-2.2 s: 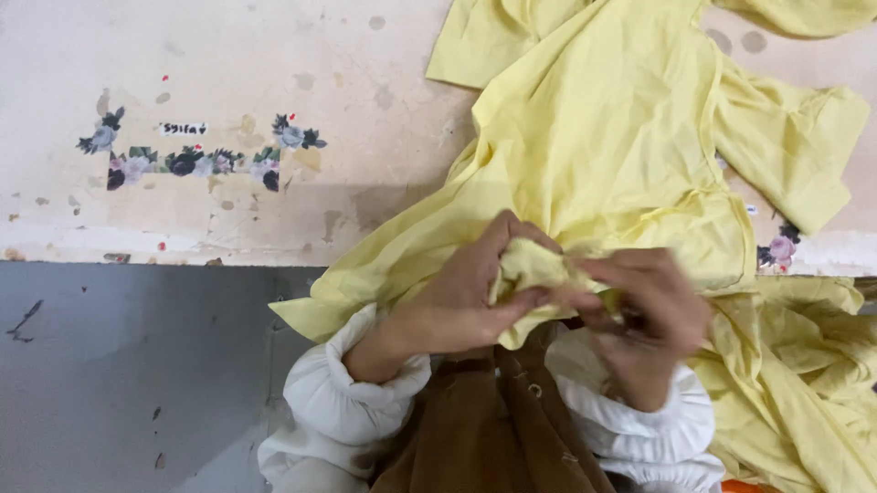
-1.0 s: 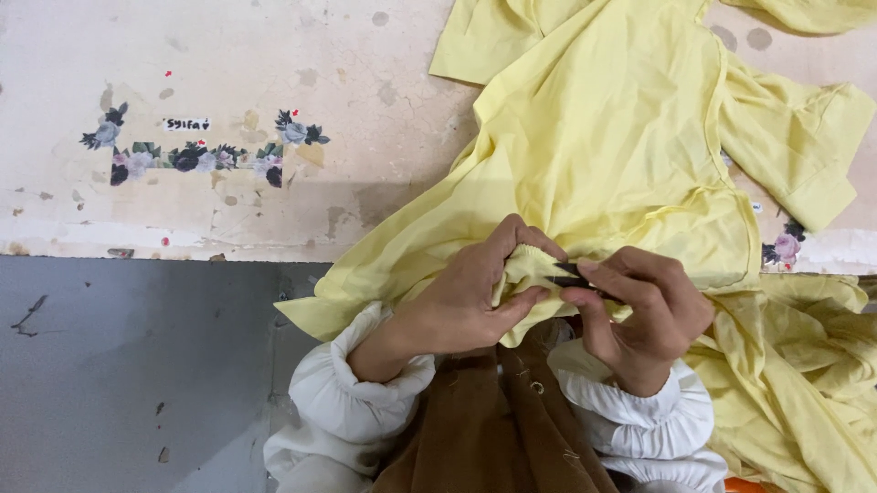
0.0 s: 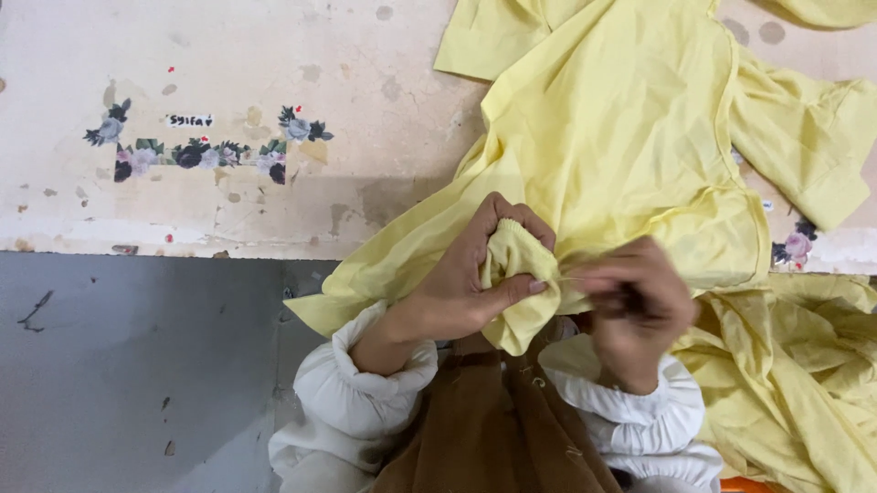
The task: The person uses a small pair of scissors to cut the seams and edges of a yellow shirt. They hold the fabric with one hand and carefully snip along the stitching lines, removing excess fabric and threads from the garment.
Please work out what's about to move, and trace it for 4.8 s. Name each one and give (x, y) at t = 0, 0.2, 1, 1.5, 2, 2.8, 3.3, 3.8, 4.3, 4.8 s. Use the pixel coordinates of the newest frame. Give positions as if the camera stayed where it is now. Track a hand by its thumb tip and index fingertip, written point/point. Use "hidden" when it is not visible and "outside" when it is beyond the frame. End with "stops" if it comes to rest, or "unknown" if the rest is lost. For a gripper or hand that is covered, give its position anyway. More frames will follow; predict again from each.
small black thread snips: (628, 297) (654, 316) (634, 301) (668, 271) (591, 289) (625, 287) (599, 299) (599, 298) (600, 301) (611, 299)
left hand: (543, 277)/(541, 241) (544, 282)/(532, 242) (547, 285)/(533, 243) (547, 290)/(513, 247) (552, 296)/(517, 244) (556, 295)/(523, 248) (559, 298)/(525, 249) stops
right hand: (616, 274)/(614, 274) (624, 293)/(613, 298) (607, 302)/(629, 286) (650, 254)/(665, 253) (588, 295)/(592, 276) (612, 293)/(614, 271) (598, 306)/(598, 288) (597, 304)/(598, 286) (596, 306)/(591, 288) (608, 302)/(600, 288)

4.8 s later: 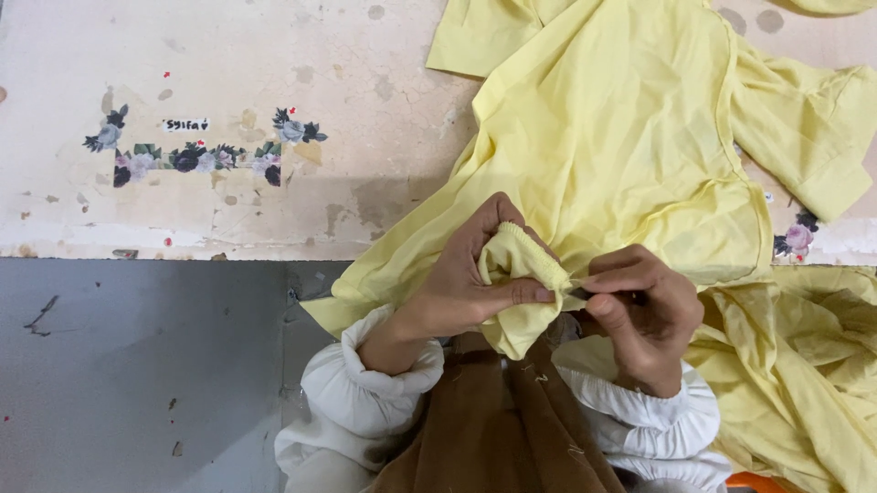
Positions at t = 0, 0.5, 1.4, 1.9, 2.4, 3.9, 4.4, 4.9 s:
yellow button-up shirt: (600, 155) (602, 156) (582, 168) (579, 179) (586, 211) (597, 254) (576, 337) (596, 152)
small black thread snips: (603, 294) (620, 291) (732, 283) (677, 223) hidden hidden hidden outside
left hand: (555, 297)/(518, 242) (553, 287)/(528, 250) (377, 229)/(399, 225) (420, 157)/(454, 172) (470, 309)/(475, 323) (417, 231)/(410, 222) (286, 204)/(291, 206) outside
right hand: (600, 298)/(592, 284) (589, 274)/(588, 241) (723, 262)/(722, 237) (614, 191)/(654, 162) (638, 363)/(600, 357) unknown

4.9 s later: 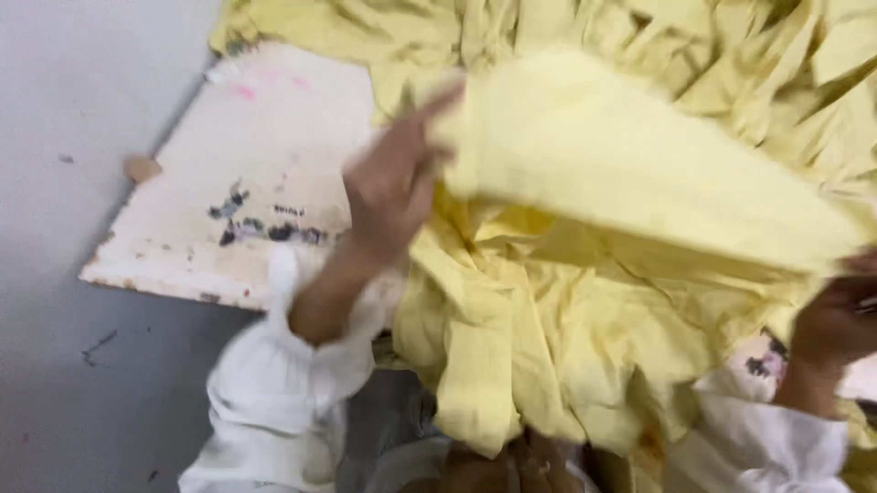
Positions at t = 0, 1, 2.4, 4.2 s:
yellow button-up shirt: (603, 260) (523, 264) (544, 266) (536, 276)
small black thread snips: (863, 299) (583, 354) (501, 351) (500, 338)
left hand: (434, 135)/(443, 115) (478, 318)/(465, 361) (490, 367)/(515, 365) (481, 393)/(478, 372)
right hand: outside/(859, 261) (583, 325)/(558, 317) (476, 353)/(480, 318) (490, 347)/(503, 322)

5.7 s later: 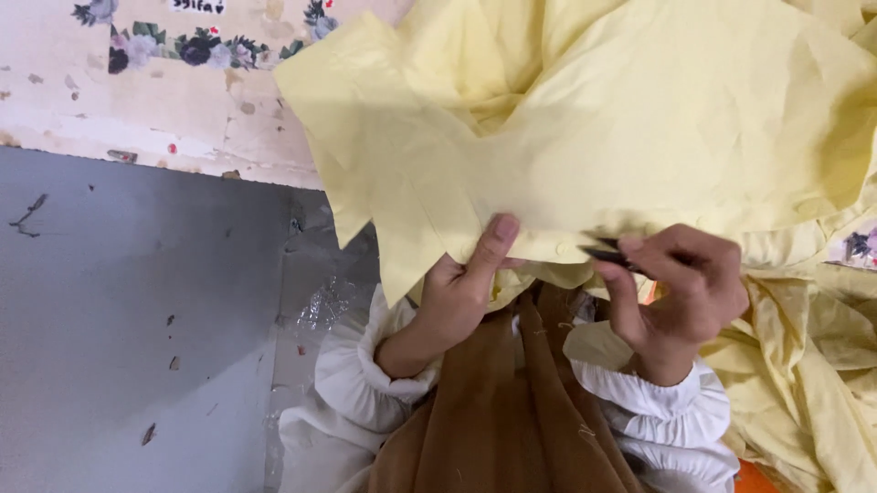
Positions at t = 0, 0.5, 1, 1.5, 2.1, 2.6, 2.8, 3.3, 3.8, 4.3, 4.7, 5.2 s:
yellow button-up shirt: (589, 137) (592, 135) (603, 137) (611, 133) (630, 141) (649, 143) (649, 147) (653, 144) (644, 154) (645, 153) (604, 149) (622, 137)
small black thread snips: (621, 253) (652, 300) (703, 236) (699, 235) (745, 265) (710, 309) (693, 279) (683, 286) (697, 328) (651, 302) (720, 319) (735, 330)
left hand: (507, 232)/(512, 284) (510, 235)/(492, 298) (450, 172)/(528, 150) (620, 237)/(608, 183) (612, 232)/(564, 257) (620, 239)/(604, 257) (622, 241)/(591, 266) (625, 240)/(604, 267) (560, 266)/(567, 292) (559, 264)/(553, 292) (503, 221)/(522, 214) (665, 309)/(660, 293)
right hand: (607, 248)/(641, 238) (601, 296)/(622, 289) (659, 206)/(644, 224) (642, 222)/(636, 214) (679, 233)/(690, 207) (670, 297)/(706, 262) (660, 291)/(698, 254) (663, 279)/(685, 270) (658, 358)/(688, 295) (651, 311)/(659, 308) (713, 270)/(716, 271) (715, 309)/(721, 287)

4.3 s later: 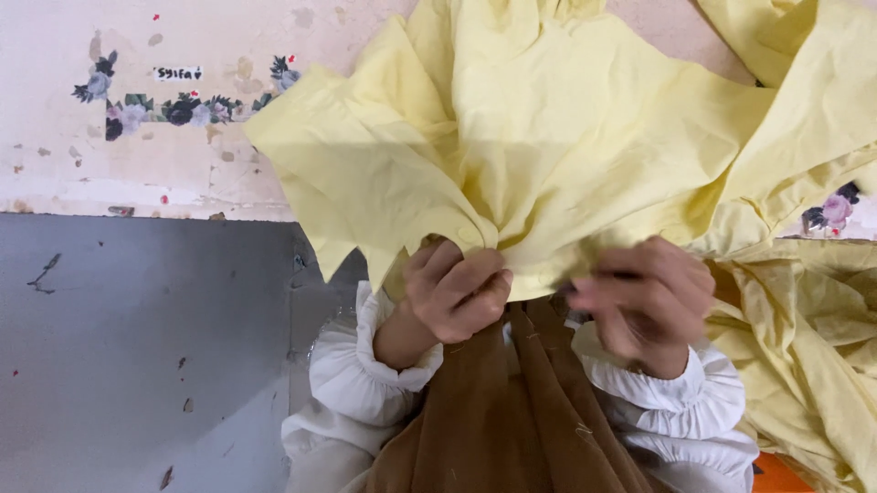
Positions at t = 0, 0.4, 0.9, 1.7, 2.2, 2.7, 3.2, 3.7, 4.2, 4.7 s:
small black thread snips: (582, 289) (662, 300) (669, 308) (612, 281) (669, 298) (652, 280) (624, 286) (622, 279) (725, 263) (774, 284)
left hand: (491, 263)/(491, 290) (450, 233)/(463, 224) (606, 296)/(587, 279) (557, 276)/(552, 294) (559, 271)/(547, 295) (536, 260)/(549, 274) (559, 276)/(549, 296) (565, 260)/(574, 261) (571, 230)/(556, 259) (551, 169)/(517, 110)
right hand: (583, 297)/(591, 294) (648, 255)/(653, 256) (645, 290)/(655, 270) (607, 286)/(622, 274) (637, 299)/(665, 281) (625, 282)/(663, 260) (599, 283)/(619, 265) (610, 247)/(617, 242) (662, 253)/(663, 261) (719, 260)/(719, 263)

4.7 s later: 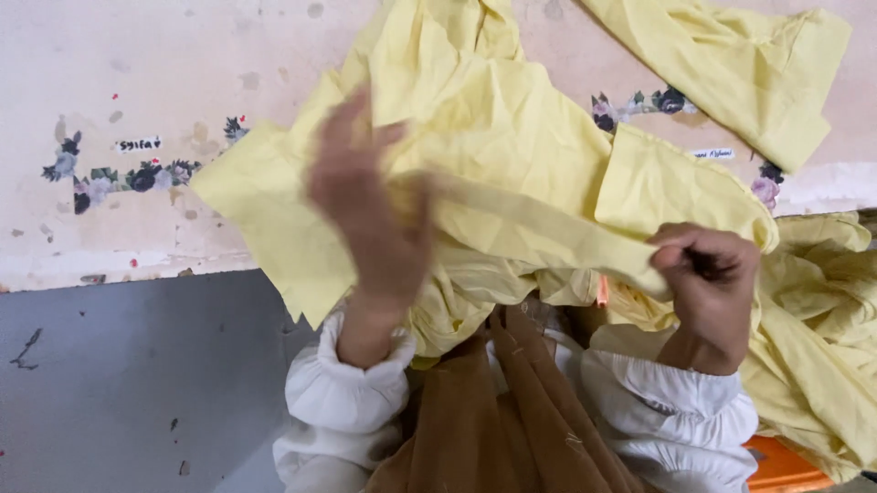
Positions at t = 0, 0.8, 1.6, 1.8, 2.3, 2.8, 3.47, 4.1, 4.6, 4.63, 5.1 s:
yellow button-up shirt: (486, 178) (479, 179) (488, 185) (489, 185) (476, 191) (470, 186) (468, 185) (455, 188) (460, 187) (461, 189) (468, 187)
small black thread snips: (703, 264) (664, 283) (663, 299) (620, 293) (658, 291) (715, 279) (633, 291) (666, 260) (739, 279) (739, 281) (667, 314)
left hand: (457, 186)/(424, 137) (494, 281)/(483, 321) (490, 290)/(484, 327) (501, 295)/(488, 326) (575, 264)/(564, 199) (555, 279)/(548, 267) (523, 261)/(526, 298) (517, 237)/(513, 246) (558, 246)/(562, 264) (559, 244)/(558, 270) (578, 266)/(579, 284)
right hand: (654, 248)/(652, 251) (621, 308)/(651, 241) (620, 314)/(624, 301) (591, 310)/(627, 260) (624, 280)/(605, 268) (657, 251)/(671, 247) (590, 298)/(602, 285) (598, 257)/(605, 251) (665, 247)/(689, 240) (666, 247)/(692, 243) (629, 286)/(634, 273)

